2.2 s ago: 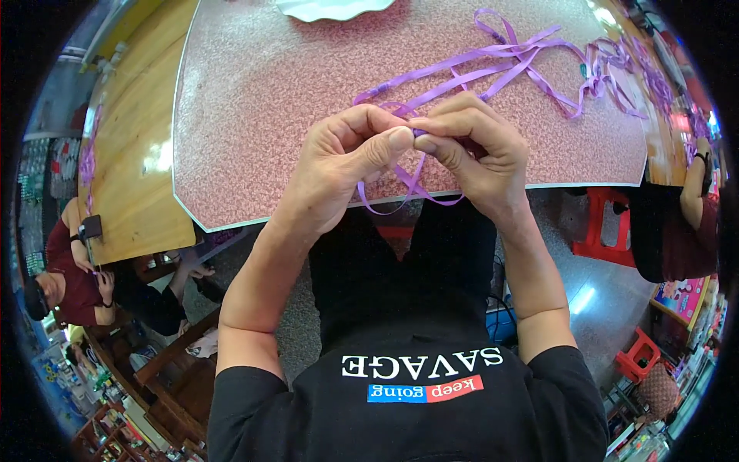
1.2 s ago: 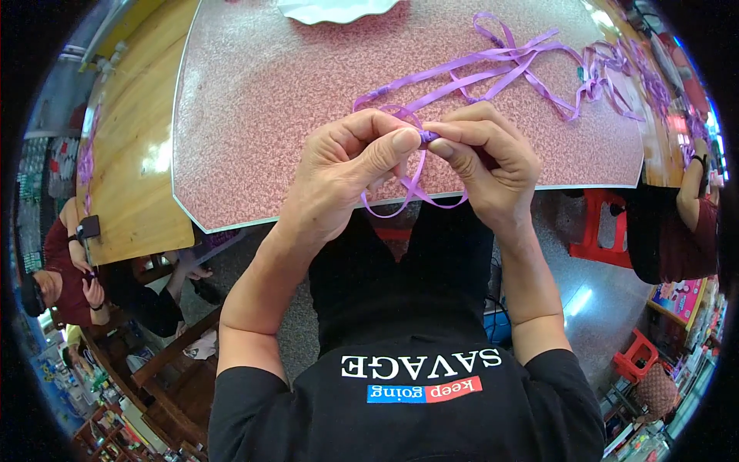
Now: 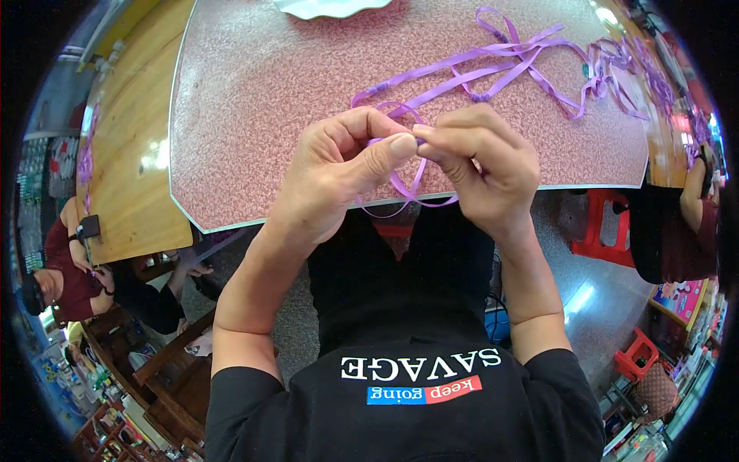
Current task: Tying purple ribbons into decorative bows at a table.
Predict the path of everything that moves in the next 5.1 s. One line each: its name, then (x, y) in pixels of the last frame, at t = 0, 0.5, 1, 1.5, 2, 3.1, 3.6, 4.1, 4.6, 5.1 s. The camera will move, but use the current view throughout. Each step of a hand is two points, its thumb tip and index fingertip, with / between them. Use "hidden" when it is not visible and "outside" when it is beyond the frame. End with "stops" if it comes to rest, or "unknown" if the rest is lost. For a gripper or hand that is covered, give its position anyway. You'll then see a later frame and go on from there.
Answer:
purple ribbon loop with bead: (411, 173) (415, 173) (415, 175) (415, 175) (412, 176) (410, 177) (413, 178) (416, 173) (428, 167) (420, 173)
left hand: (408, 139)/(411, 145) (412, 119)/(424, 140) (414, 122)/(418, 141) (410, 135)/(413, 150) (404, 139)/(408, 132) (410, 151)/(411, 131) (414, 151)/(411, 132) (417, 166)/(407, 146) (432, 175)/(428, 175) (423, 167)/(419, 170)
right hand: (421, 153)/(424, 138) (429, 141)/(435, 123) (425, 149)/(428, 133) (424, 156)/(426, 135) (432, 152)/(427, 130) (449, 134)/(418, 121) (441, 148)/(427, 126) (431, 158)/(433, 137) (435, 165)/(440, 146) (435, 165)/(440, 149)

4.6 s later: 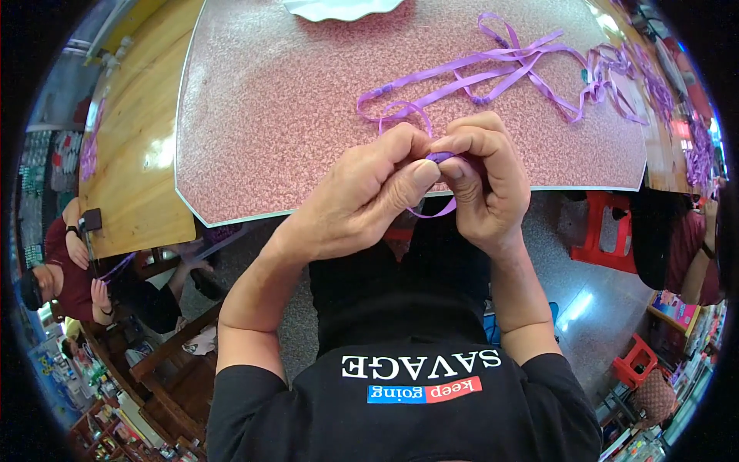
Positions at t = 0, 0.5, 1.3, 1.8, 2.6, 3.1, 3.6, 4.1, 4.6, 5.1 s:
purple ribbon loop with bead: (430, 164) (422, 169) (436, 158) (436, 159) (436, 158) (439, 160) (438, 156) (449, 159) (455, 157) (439, 157)
left hand: (433, 171)/(430, 172) (425, 163)/(421, 167) (425, 134)/(424, 131) (425, 125)/(432, 138) (424, 104)/(442, 132) (425, 113)/(443, 133) (423, 115)/(443, 129) (434, 120)/(437, 152) (443, 111)/(442, 139) (422, 91)/(433, 130)
right hand: (436, 161)/(441, 144) (437, 162)/(441, 147) (440, 141)/(442, 124) (444, 140)/(446, 122) (446, 128)/(441, 107) (460, 128)/(446, 113) (454, 135)/(448, 118) (451, 148)/(462, 129) (453, 138)/(458, 120) (445, 118)/(436, 103)

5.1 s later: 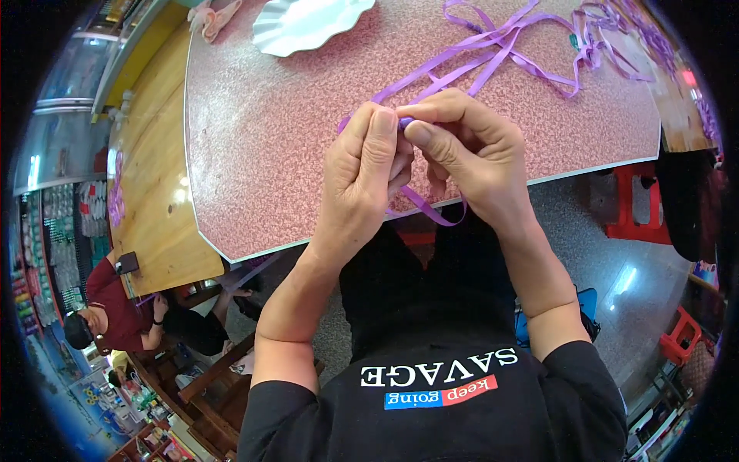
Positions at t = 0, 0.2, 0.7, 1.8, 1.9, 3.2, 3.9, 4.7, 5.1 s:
purple ribbon loop with bead: (416, 173) (418, 176) (413, 173) (406, 177) (406, 177) (409, 177) (362, 178) (386, 201) (375, 201)
left hand: (381, 111)/(406, 146) (387, 128)/(409, 142) (404, 147)/(404, 135) (409, 166)/(407, 155) (410, 166)/(408, 156) (389, 137)/(412, 159) (347, 197)/(343, 167) (375, 210)/(373, 183) (362, 210)/(362, 192)
right hand: (414, 131)/(404, 118) (420, 133)/(410, 119) (423, 151)/(418, 120) (424, 157)/(424, 145) (424, 158)/(424, 146) (423, 159)/(419, 139) (453, 150)/(436, 134) (397, 201)/(387, 178) (395, 194)/(388, 174)

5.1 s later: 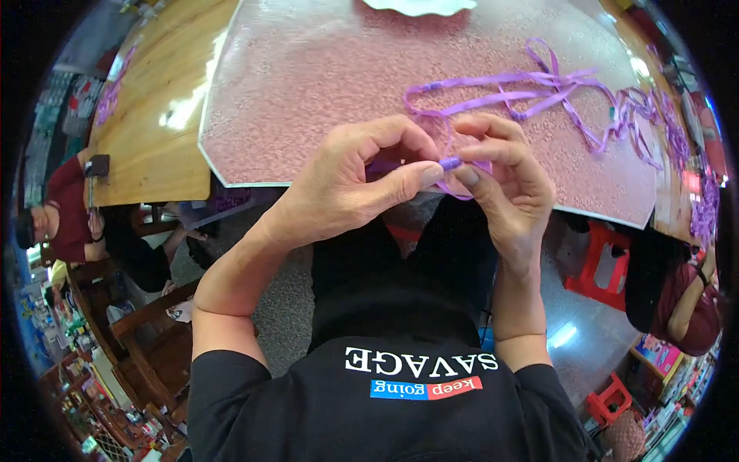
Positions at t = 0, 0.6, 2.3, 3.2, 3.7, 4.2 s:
purple ribbon loop with bead: (448, 169) (103, 74) (134, 68) stops
purple ribbon loop with bead: (491, 91) (491, 91) (494, 126) (505, 108) (501, 105) (520, 84)
right hand: (460, 171)/(466, 151) (509, 151)/(506, 141) (465, 152)/(468, 132) (577, 150)/(584, 132) (470, 102)/(471, 92) (492, 70)/(493, 66)

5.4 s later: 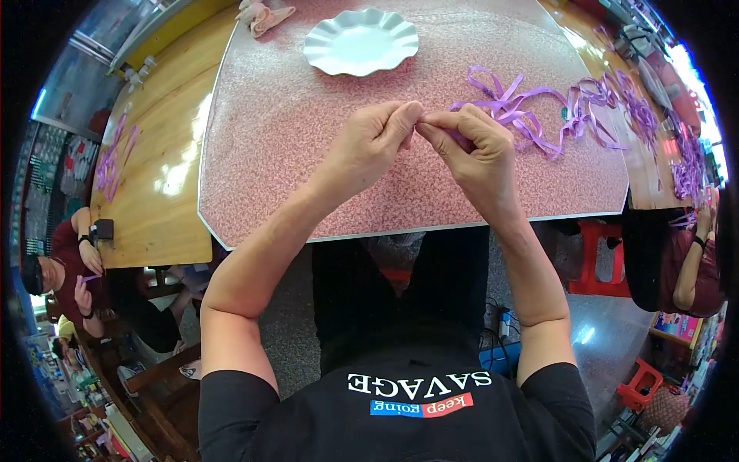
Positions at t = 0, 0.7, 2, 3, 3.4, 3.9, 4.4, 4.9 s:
purple ribbon loop with bead: (456, 132) (456, 133) (455, 135) (442, 154) (444, 153) (448, 144) stops
left hand: (414, 108)/(410, 137) (412, 146)/(409, 142) (406, 158)/(404, 150) (402, 127)/(398, 117) (408, 133)/(398, 113) (408, 132)/(393, 100) (408, 135)/(397, 120) (406, 139)/(401, 130)
right hand: (426, 129)/(426, 121) (432, 138)/(429, 132) (421, 134)/(419, 153) (417, 144)/(419, 133) (424, 143)/(422, 130) (421, 133)/(421, 129) (422, 131)/(421, 134) (420, 135)/(416, 136)

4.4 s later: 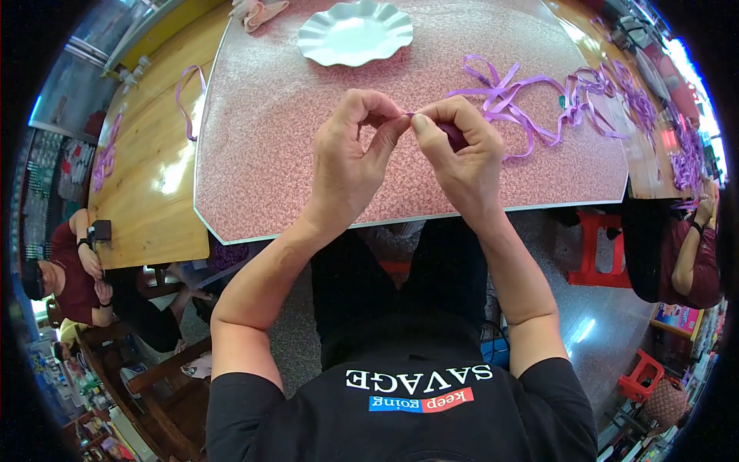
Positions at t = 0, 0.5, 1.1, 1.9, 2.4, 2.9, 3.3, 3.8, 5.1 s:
left hand: (405, 122)/(394, 108) (403, 127)/(398, 118) (405, 116)/(409, 100) (407, 129)/(401, 122) (410, 132)/(405, 125) (403, 135)/(399, 125) (404, 140)/(398, 129) (399, 138)/(395, 127) (257, 104)/(256, 104)
right hand: (420, 118)/(418, 122) (418, 123)/(413, 124) (425, 108)/(419, 121) (422, 134)/(418, 122) (421, 133)/(416, 129) (417, 136)/(415, 127) (418, 138)/(415, 129) (424, 136)/(422, 135) (471, 138)/(454, 124)

